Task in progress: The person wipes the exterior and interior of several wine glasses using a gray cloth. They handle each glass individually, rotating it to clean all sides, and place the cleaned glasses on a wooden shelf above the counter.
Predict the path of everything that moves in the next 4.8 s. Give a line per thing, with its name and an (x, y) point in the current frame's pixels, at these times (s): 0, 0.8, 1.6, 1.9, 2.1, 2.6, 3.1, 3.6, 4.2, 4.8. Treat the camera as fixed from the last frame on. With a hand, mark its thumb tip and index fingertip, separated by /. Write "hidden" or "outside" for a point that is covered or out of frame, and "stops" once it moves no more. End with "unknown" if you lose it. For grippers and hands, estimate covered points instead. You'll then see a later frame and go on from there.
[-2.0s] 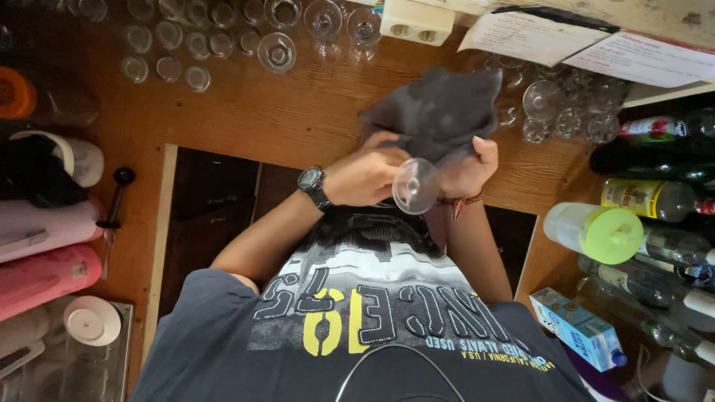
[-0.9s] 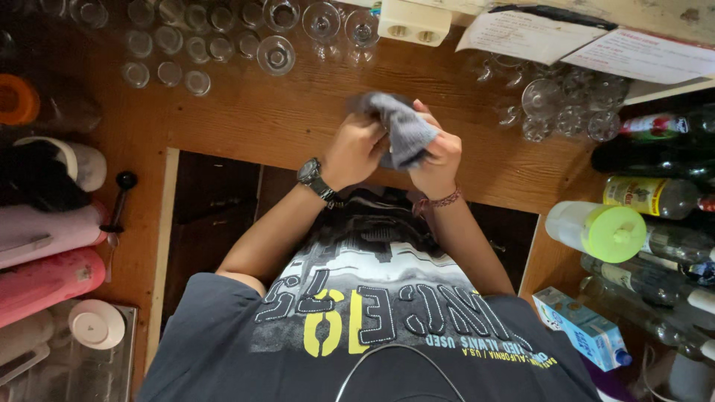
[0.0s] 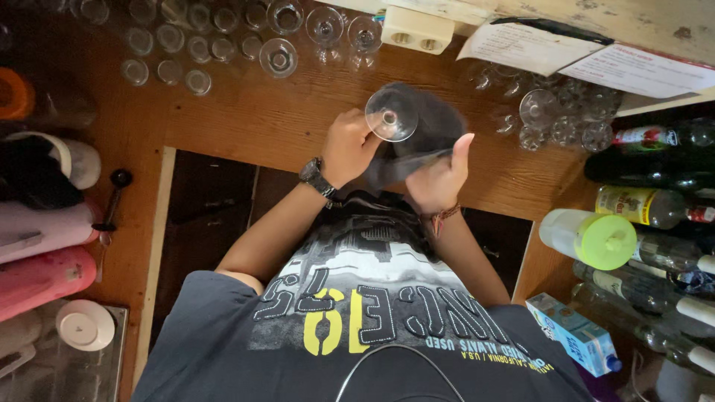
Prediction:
gray cloth: (422, 134) (397, 161) (390, 172) (391, 186) (397, 171) (418, 147) (411, 162) (418, 151) (470, 164) (547, 164)
clear wine glass: (387, 125) (411, 136) (376, 144) (388, 152) (377, 135) (381, 118) (379, 118) (372, 119) (340, 116) (339, 112)
left hand: (386, 130)/(386, 119) (383, 137)/(387, 131) (392, 160)/(388, 103) (365, 117)/(376, 85) (347, 98)/(347, 73) (344, 98)/(332, 85) (342, 80)/(340, 77) (342, 105)/(327, 86) (360, 115)/(342, 85) (358, 114)/(334, 73)
right hand: (463, 136)/(431, 109) (401, 144)/(396, 136) (388, 176)/(382, 152) (397, 163)/(384, 152) (419, 138)/(400, 130) (436, 130)/(445, 114) (426, 155)/(423, 127) (439, 141)/(438, 141) (480, 155)/(485, 147) (534, 163)/(555, 148)

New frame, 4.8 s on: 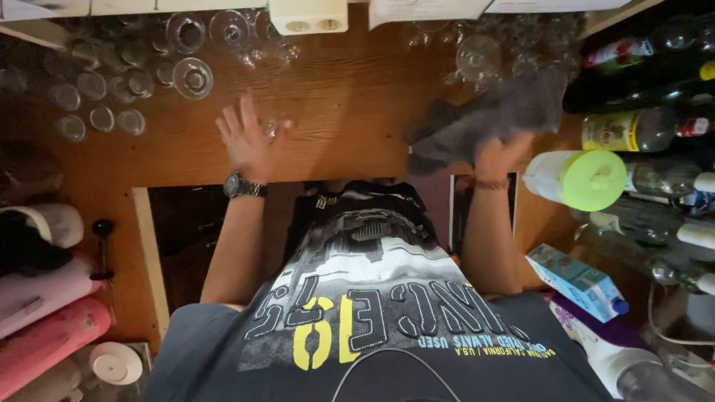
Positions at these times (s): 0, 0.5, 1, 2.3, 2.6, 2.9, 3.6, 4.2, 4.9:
gray cloth: (489, 121) (453, 98) (445, 112) (421, 123) (424, 126) (414, 126) (427, 155) (422, 140) (408, 146)
clear wine glass: (470, 65) (458, 75) (444, 86) (409, 112) (419, 110) (396, 124) (401, 132) (371, 121) (344, 124)
left hand: (288, 123)/(248, 90) (329, 130)/(302, 112) (417, 104)/(414, 91) (393, 140)/(407, 95) (395, 127)/(396, 103) (427, 145)/(405, 92) (388, 100)/(377, 78) (336, 94)/(328, 89) (346, 118)/(321, 96)
right hand: (477, 123)/(493, 103) (464, 81)/(467, 56) (449, 99)/(450, 85) (401, 126)/(411, 99) (408, 125)/(434, 97) (391, 147)/(394, 118) (438, 122)/(411, 131) (409, 143)/(421, 114) (421, 125)/(419, 117)

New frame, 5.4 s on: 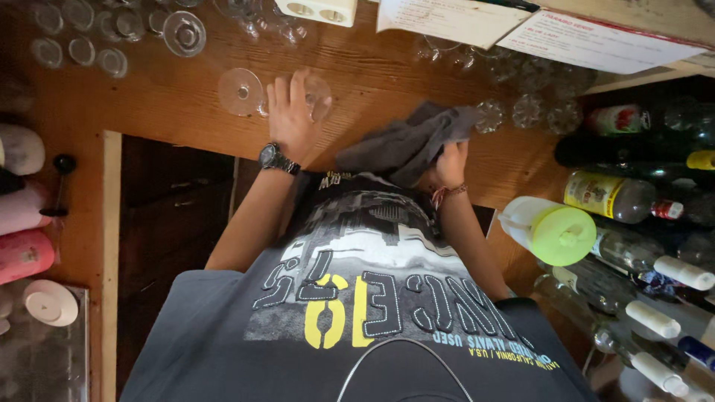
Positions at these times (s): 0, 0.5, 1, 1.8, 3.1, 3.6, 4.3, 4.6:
gray cloth: (408, 143) (415, 140) (417, 141) (433, 136) (448, 194) (477, 127) (475, 138) (454, 138)
clear wine glass: (313, 103) (302, 103) (299, 95) (309, 98) stops
clear wine glass: (431, 48) (431, 48) (431, 48) (438, 31) (464, 96) (473, 123) (462, 125) (453, 125)
left hand: (326, 99)/(304, 68) (329, 107)/(294, 69) (338, 91)/(308, 58) (443, 25)/(441, 19) (453, 104)/(460, 90) (444, 136)/(461, 114) (435, 137)/(440, 130) (428, 139)/(435, 124)
right hand: (445, 131)/(450, 118) (459, 131)/(462, 114) (464, 129)/(463, 115) (472, 127)/(474, 112) (464, 199)/(466, 194) (447, 158)/(484, 117) (488, 138)/(483, 111) (450, 138)/(449, 125)

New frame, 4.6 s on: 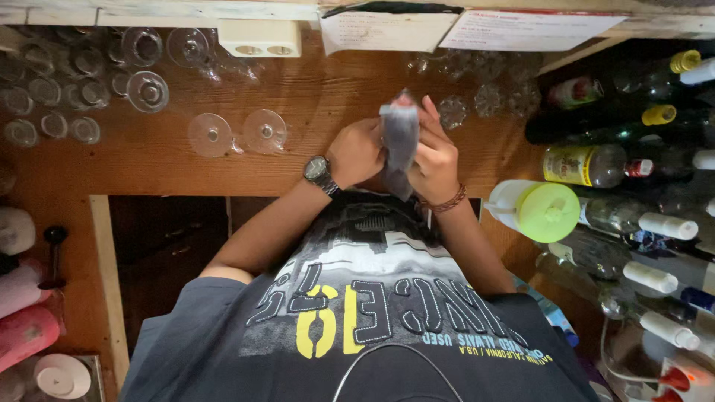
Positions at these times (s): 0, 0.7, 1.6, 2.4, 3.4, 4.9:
gray cloth: (400, 143) (457, 133) (402, 108) (398, 123) (403, 135) (398, 145)
clear wine glass: (391, 132) (371, 124) (381, 127) (389, 131) (390, 123) (380, 129)
left hand: (383, 148)/(386, 133) (375, 134)/(371, 119) (369, 147)/(367, 136) (381, 143)/(385, 133) (378, 126)/(378, 119) (372, 131)/(376, 118)
right hand: (397, 144)/(392, 132) (458, 129)/(436, 107) (384, 151)/(384, 125) (420, 150)/(403, 109) (424, 129)/(411, 121) (410, 131)/(400, 130)

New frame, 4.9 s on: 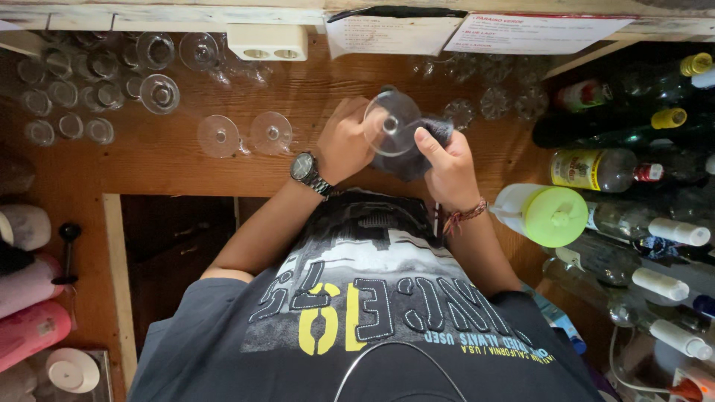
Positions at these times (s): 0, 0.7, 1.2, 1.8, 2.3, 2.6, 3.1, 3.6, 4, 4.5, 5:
gray cloth: (409, 145) (414, 126) (409, 129) (403, 151) (396, 135) (409, 132) (383, 144) (396, 140) (405, 159) (436, 149) (419, 161)
clear wine glass: (391, 130) (403, 139) (395, 127) (394, 112) (405, 121) (401, 126) (372, 138) (358, 133) (382, 134) (386, 127) (380, 119)
left hand: (382, 131)/(387, 118) (385, 146)/(392, 136) (380, 136)/(389, 121) (382, 126)/(387, 108) (398, 148)/(375, 93) (395, 153)/(415, 106) (374, 151)/(379, 113) (351, 131)/(339, 97) (358, 127)/(352, 93) (345, 122)/(337, 102) (379, 122)/(384, 89)
right hand: (421, 132)/(411, 131) (436, 118)/(415, 113) (436, 120)/(419, 98) (391, 141)/(401, 130) (387, 137)/(396, 123) (380, 140)/(383, 111) (377, 177)/(376, 132) (393, 175)/(406, 128) (449, 148)/(420, 132) (449, 140)/(449, 134) (439, 146)/(443, 146)

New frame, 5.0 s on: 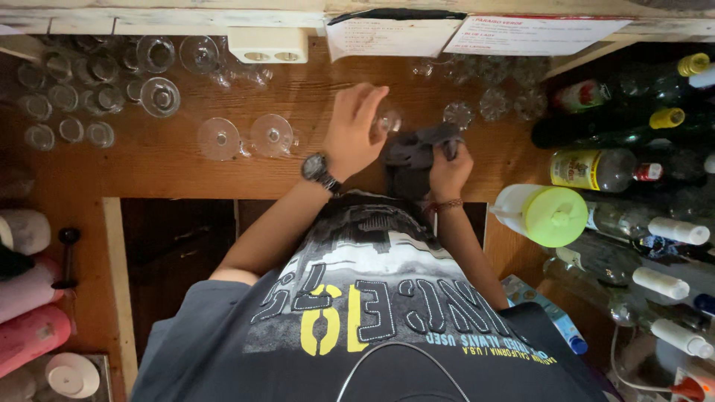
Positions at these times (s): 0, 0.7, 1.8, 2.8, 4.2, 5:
gray cloth: (418, 160) (418, 150) (419, 148) (452, 134) (420, 125) (414, 133)
clear wine glass: (378, 118) (391, 61) (383, 63) stops
clear wine glass: (425, 68) (425, 68) (425, 68) (428, 84) (395, 141) (374, 142)
left hand: (377, 122)/(381, 88) (390, 80)/(400, 42) (393, 113)/(399, 98) (416, 94)/(426, 74) (389, 154)/(406, 130) (386, 134)/(391, 121)
right hand: (437, 144)/(441, 144) (433, 137)/(435, 139) (439, 135)/(437, 134) (470, 157)/(472, 141) (395, 166)/(413, 124) (439, 151)/(426, 129)

